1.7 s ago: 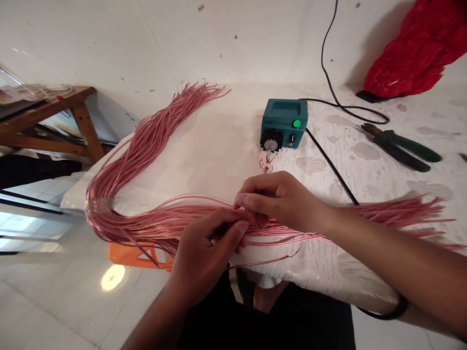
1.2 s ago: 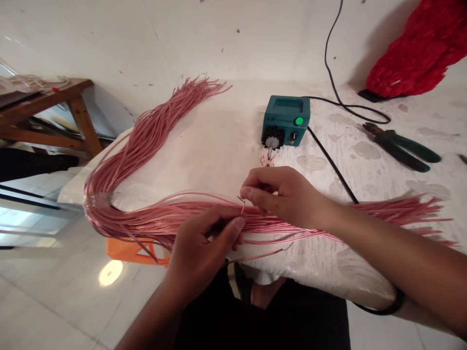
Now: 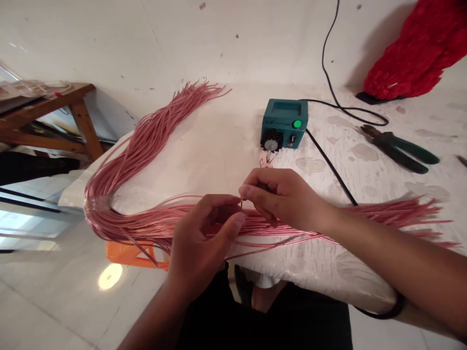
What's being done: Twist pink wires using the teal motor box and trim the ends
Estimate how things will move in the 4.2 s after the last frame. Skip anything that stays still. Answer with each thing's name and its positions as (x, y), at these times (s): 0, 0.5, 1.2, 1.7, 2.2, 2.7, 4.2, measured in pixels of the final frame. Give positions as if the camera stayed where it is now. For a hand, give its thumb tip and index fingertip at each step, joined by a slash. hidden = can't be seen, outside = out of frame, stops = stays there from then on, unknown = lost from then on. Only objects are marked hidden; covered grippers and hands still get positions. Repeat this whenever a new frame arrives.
single pink wire: (241, 204) (242, 203) (238, 202) (231, 211) (235, 211) (234, 213) (204, 274)
left hand: (239, 213)/(239, 206) (242, 215)/(243, 213) (233, 207)/(236, 215) (230, 211)/(226, 227) (229, 222)/(246, 200) (227, 217)/(231, 208) (237, 237)/(229, 257)
right hand: (238, 195)/(248, 204) (235, 190)/(248, 198) (238, 181)/(239, 186) (233, 211)/(231, 211) (236, 227)/(238, 222) (235, 223)/(238, 217) (238, 245)/(240, 242)

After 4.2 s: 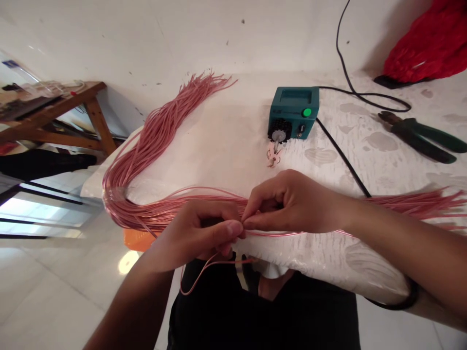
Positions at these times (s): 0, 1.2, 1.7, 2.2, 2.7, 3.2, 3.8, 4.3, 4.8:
single pink wire: (213, 258) (213, 260) (252, 226) (267, 193) (273, 174) (273, 175) (269, 183) stops
left hand: (244, 224)/(236, 244) (244, 232)/(239, 249) (251, 219)/(248, 233) (265, 196)/(268, 204) (273, 177)/(272, 186) (271, 179)/(270, 185) (267, 185)/(266, 194) stops
right hand: (245, 232)/(247, 230) (249, 232)/(252, 232) (265, 172)/(262, 172) (284, 156)/(264, 148) (280, 152)/(270, 147) (282, 152)/(270, 134) (284, 151)/(272, 141) (286, 149)/(275, 143) (289, 149)/(272, 143)

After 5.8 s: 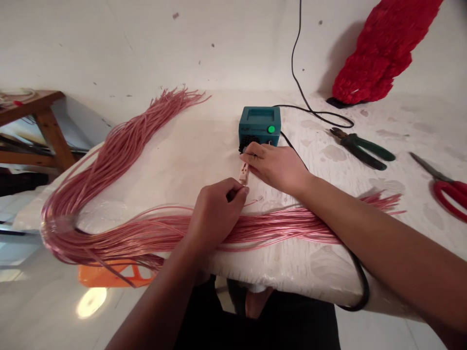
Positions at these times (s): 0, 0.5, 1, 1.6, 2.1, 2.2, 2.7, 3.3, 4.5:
right hand: (250, 163)/(243, 159) (250, 163)/(243, 158) (252, 164)/(241, 157) (270, 148)/(263, 129) (275, 144)/(266, 130) (269, 150)/(258, 138) (254, 163)/(244, 161) (251, 163)/(244, 165) (277, 147)/(270, 133)

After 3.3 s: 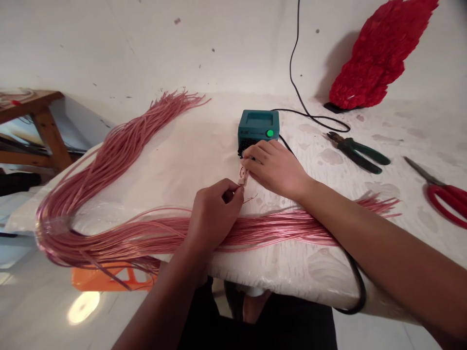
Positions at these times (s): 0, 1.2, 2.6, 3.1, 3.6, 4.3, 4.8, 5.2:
single pink wire: (240, 187) (240, 186) (242, 188) (238, 195) (233, 243) outside outside outside
left hand: (240, 190)/(241, 198) (240, 190)/(240, 199) (242, 191)/(242, 199) (239, 198)/(239, 206) (230, 243)/(233, 247) outside outside outside
right hand: (250, 166)/(243, 167) (276, 150)/(269, 137) (274, 148)/(268, 136) (277, 148)/(270, 137) (281, 143)/(275, 132) outside unknown

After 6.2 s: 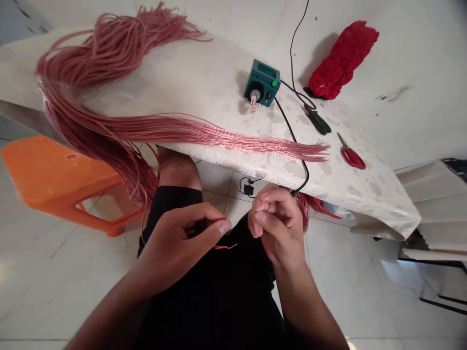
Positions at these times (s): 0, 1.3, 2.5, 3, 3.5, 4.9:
single pink wire: (226, 226) (233, 230) (237, 229) (237, 229) (238, 233) (238, 236)
left hand: (225, 222)/(225, 233) (229, 228)/(230, 239) (232, 229)/(232, 239) (233, 228)/(234, 239) (236, 234)/(237, 245) (235, 238)/(238, 250)
right hand: (255, 214)/(263, 204) (251, 216)/(261, 206) (257, 216)/(267, 208) (269, 211)/(272, 209) (270, 214)/(269, 224) (245, 237)/(243, 237)

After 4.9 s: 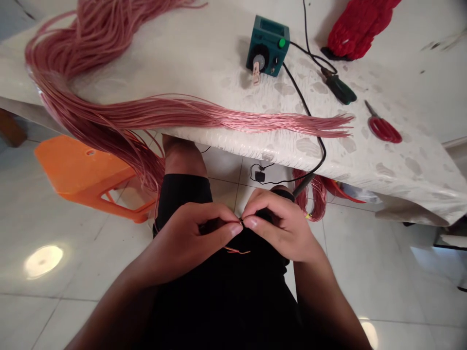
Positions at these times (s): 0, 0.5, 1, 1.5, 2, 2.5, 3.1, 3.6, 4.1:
single pink wire: (240, 222) (243, 221) (208, 229) hidden hidden hidden hidden hidden hidden
left hand: (238, 224)/(241, 236) (237, 224)/(240, 232) (211, 222)/(207, 236) unknown
right hand: (247, 222)/(245, 223) (270, 202)/(270, 206) (265, 199)/(263, 213) (263, 202)/(263, 214) (256, 204)/(260, 215) (253, 204)/(256, 215) (246, 203)/(248, 210) (243, 204)/(244, 207) (240, 203)/(248, 213)

